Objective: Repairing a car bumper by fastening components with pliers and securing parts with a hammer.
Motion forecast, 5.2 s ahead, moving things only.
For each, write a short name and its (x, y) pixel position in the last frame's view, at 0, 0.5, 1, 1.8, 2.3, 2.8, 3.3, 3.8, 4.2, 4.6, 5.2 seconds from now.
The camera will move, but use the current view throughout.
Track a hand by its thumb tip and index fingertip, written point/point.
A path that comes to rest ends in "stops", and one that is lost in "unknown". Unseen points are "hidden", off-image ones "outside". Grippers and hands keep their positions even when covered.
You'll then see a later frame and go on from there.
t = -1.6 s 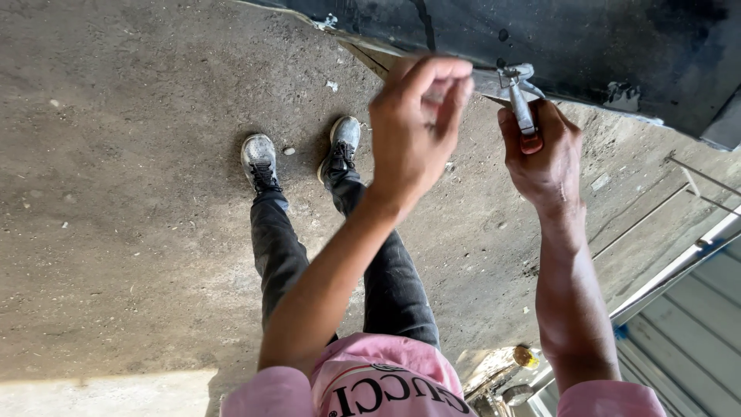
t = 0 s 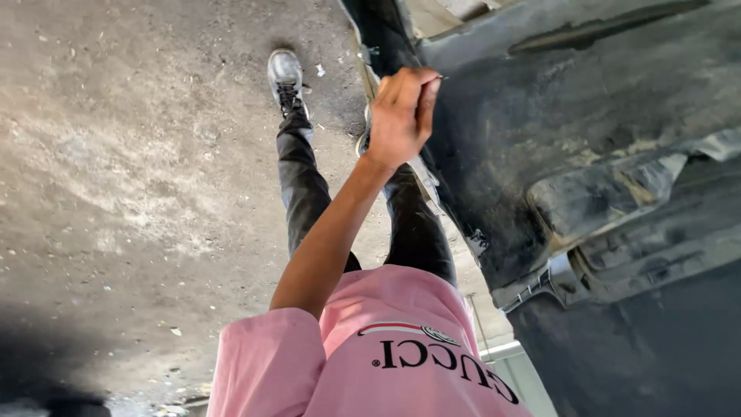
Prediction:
orange-handled needle-nose pliers: hidden hidden outside (495, 193) (469, 181) (474, 183) (469, 186) (462, 186) (466, 185) stops
small metal wire clip: (443, 78) (454, 83) (461, 75) hidden hidden hidden (434, 189) (429, 187) (430, 183) stops
left hand: (435, 82)/(433, 76) (452, 88)/(447, 86) (452, 89)/(449, 80) (431, 102)/(437, 78) (433, 102)/(434, 78) (393, 148)/(390, 137) (419, 182)/(430, 184) (417, 178)/(426, 182) (418, 179)/(427, 182) (421, 177)/(425, 181) (426, 177)/(427, 183)

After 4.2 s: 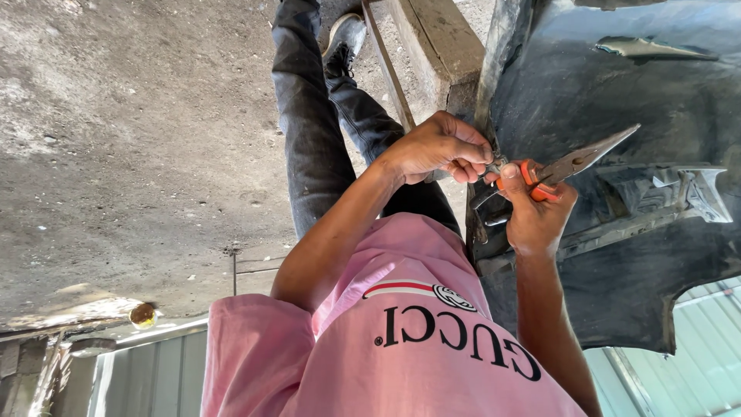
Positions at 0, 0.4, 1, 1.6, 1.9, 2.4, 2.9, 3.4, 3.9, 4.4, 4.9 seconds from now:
left hand: (486, 157)/(487, 160) (490, 154)/(486, 159) (493, 156)/(484, 161) (482, 158)/(488, 149) (481, 156)/(488, 148) (483, 163)/(486, 153) (484, 163)/(485, 154) (492, 162)/(486, 133) (477, 161)/(499, 155) (479, 161)/(498, 150) (491, 164)/(504, 150)
right hand: (508, 165)/(504, 167) (507, 167)/(505, 167) (506, 165)/(505, 163) (504, 168)/(504, 165) (505, 170)/(506, 167) (504, 170)/(505, 168) (502, 175)/(507, 170) (501, 172)/(503, 169) (497, 173)/(498, 167) (493, 172)/(498, 169) (499, 169)/(500, 166)

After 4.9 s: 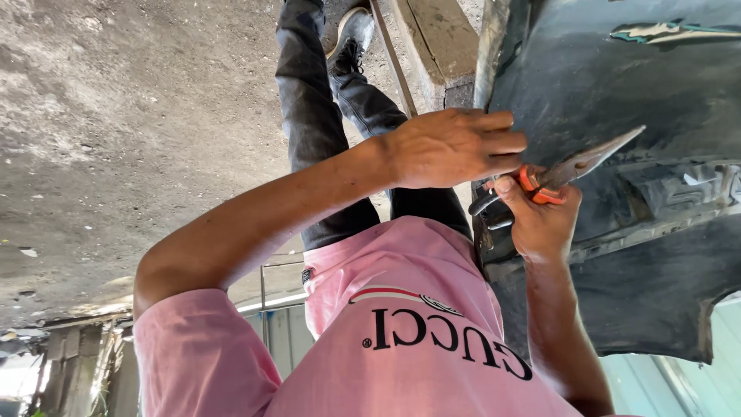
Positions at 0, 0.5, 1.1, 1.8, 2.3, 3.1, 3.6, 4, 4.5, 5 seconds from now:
orange-handled needle-nose pliers: (544, 183) (548, 211) (478, 239) (407, 220) (440, 197) (465, 200) (482, 177) (499, 138) (516, 144) (491, 132)
left hand: (491, 176)/(505, 161) (471, 179)/(503, 164) (478, 169)/(504, 164) (484, 156)/(504, 155) (503, 141)/(510, 144) (498, 151)/(496, 152) (503, 143)/(498, 144) (528, 129)/(508, 131) (529, 169)/(508, 140) (477, 202)/(479, 124)
right hand: (502, 179)/(505, 175) (537, 214)/(524, 188) (472, 249)/(459, 220) (408, 226)/(394, 201) (454, 192)/(415, 177) (472, 188)/(444, 187) (499, 169)/(456, 159) (519, 145)/(484, 115) (520, 137)/(505, 109) (510, 120)/(491, 90)

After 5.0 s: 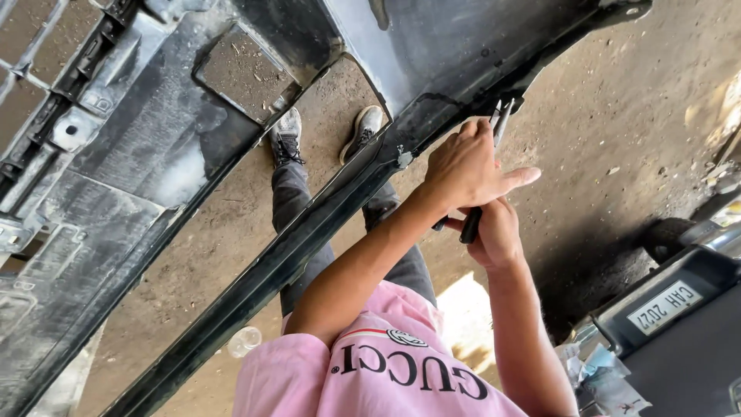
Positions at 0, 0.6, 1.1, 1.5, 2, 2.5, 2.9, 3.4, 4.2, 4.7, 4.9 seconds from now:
orange-handled needle-nose pliers: (486, 156) (482, 154) (478, 163) (485, 171) (493, 195) (548, 167) (559, 127) (557, 127) (574, 133) (572, 139) (581, 134)
left hand: (532, 172)/(485, 125) (495, 164)/(476, 156) (506, 176)/(475, 153) (510, 189)/(475, 129) (485, 130)/(485, 102) (503, 128)/(493, 104) (517, 123)/(490, 107) (533, 116)/(498, 100) (512, 117)/(493, 99) (509, 113)/(498, 98) (515, 108)/(502, 96)
right hand: (476, 189)/(462, 174) (466, 181)/(454, 176) (464, 194)/(456, 176) (486, 213)/(468, 176) (506, 229)/(481, 185) (574, 185)/(527, 173) (594, 127)/(547, 151) (577, 130)/(547, 151) (600, 153)/(556, 150) (598, 151)/(559, 166) (612, 136)/(576, 155)

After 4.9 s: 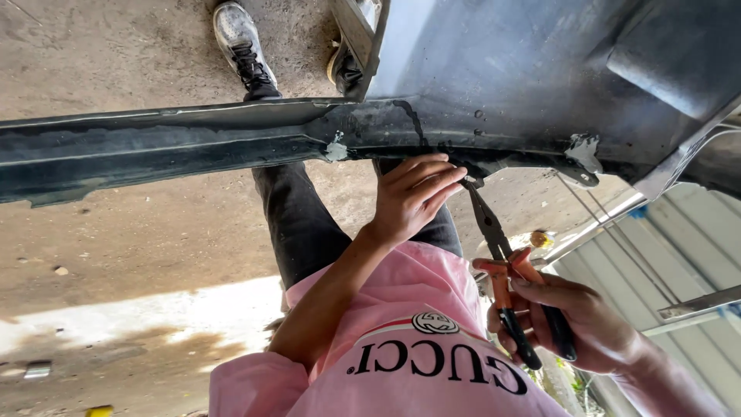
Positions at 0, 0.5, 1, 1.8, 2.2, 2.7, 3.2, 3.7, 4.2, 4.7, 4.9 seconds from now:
orange-handled needle-nose pliers: (501, 255) (518, 248) (529, 245) (506, 264) (405, 247) (395, 235) (412, 229) (410, 233) (400, 211) stops
left hand: (461, 187)/(463, 169) (465, 188)/(465, 169) (469, 181)/(462, 177) (450, 187)/(456, 161) (428, 162)/(446, 152) (433, 171)/(450, 162) (429, 235)/(418, 225) (410, 240)/(422, 206) (406, 220)/(414, 190) (416, 228)/(418, 196) (418, 230)/(420, 199)
right hand: (527, 277)/(483, 270) (545, 272)/(517, 273) (537, 266)/(517, 264) (513, 307)/(472, 273) (395, 277)/(377, 244) (377, 256)/(375, 229) (372, 257)/(413, 236) (394, 262)/(386, 239) (380, 241)/(379, 197) stops

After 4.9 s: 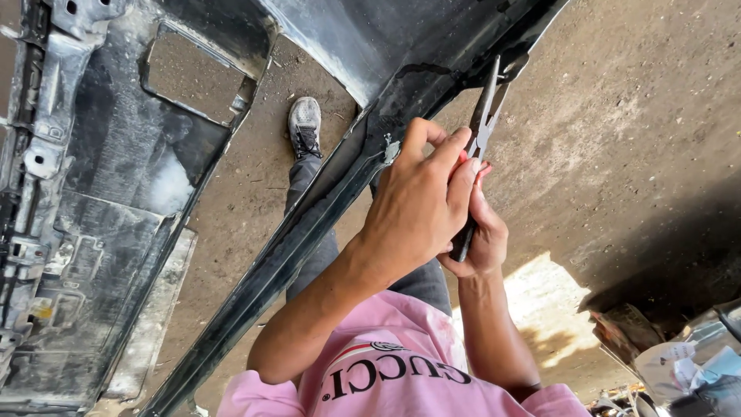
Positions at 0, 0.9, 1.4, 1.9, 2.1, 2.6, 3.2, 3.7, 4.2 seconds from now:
left hand: (471, 162)/(463, 131) (481, 168)/(465, 139) (474, 157)/(466, 124) (473, 154)/(463, 142) (474, 155)/(458, 150) (471, 162)/(452, 142) (465, 162)/(455, 132) (464, 159)/(460, 132) (479, 159)/(447, 110)
right hand: (482, 184)/(455, 156) (475, 195)/(452, 165) (479, 188)/(449, 153) (484, 180)/(458, 151) (495, 178)/(474, 167) (486, 173)/(467, 152) (483, 177)/(465, 165) (487, 178)/(450, 151) (483, 178)/(450, 148)

